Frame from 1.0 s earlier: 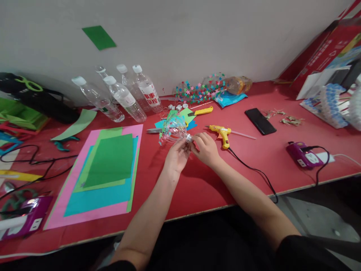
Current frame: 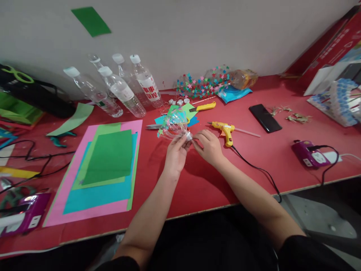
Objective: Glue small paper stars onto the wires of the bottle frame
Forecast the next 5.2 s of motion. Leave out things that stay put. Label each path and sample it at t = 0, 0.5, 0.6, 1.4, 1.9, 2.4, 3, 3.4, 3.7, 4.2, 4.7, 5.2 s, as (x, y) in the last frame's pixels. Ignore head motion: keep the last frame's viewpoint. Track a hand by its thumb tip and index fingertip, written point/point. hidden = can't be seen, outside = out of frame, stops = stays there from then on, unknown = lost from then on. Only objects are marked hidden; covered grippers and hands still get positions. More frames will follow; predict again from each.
clear plastic bottle frame with paper stars: (174, 126) (175, 128) (174, 128) (174, 129) (175, 130) (173, 130) (175, 133) (176, 135) (180, 134) (169, 126) (166, 125) (170, 125)
left hand: (188, 136)/(185, 134) (187, 137)/(185, 135) (187, 137)/(185, 135) (188, 137)/(185, 136) (189, 138)/(186, 137) (187, 138)/(185, 136) (189, 139)/(184, 134) (190, 141)/(184, 133) (190, 141)/(184, 135) (180, 136)/(184, 134) (176, 135)/(180, 132) (180, 135)/(181, 132)
right hand: (193, 140)/(192, 139) (192, 140)/(191, 141) (192, 140)/(190, 140) (193, 140)/(191, 142) (197, 138)/(197, 142) (193, 139)/(193, 140) (194, 140)/(194, 141) (193, 140)/(195, 141) (196, 142)/(195, 144) (197, 140)/(198, 140) (206, 145)/(204, 148) (225, 131)/(231, 135)

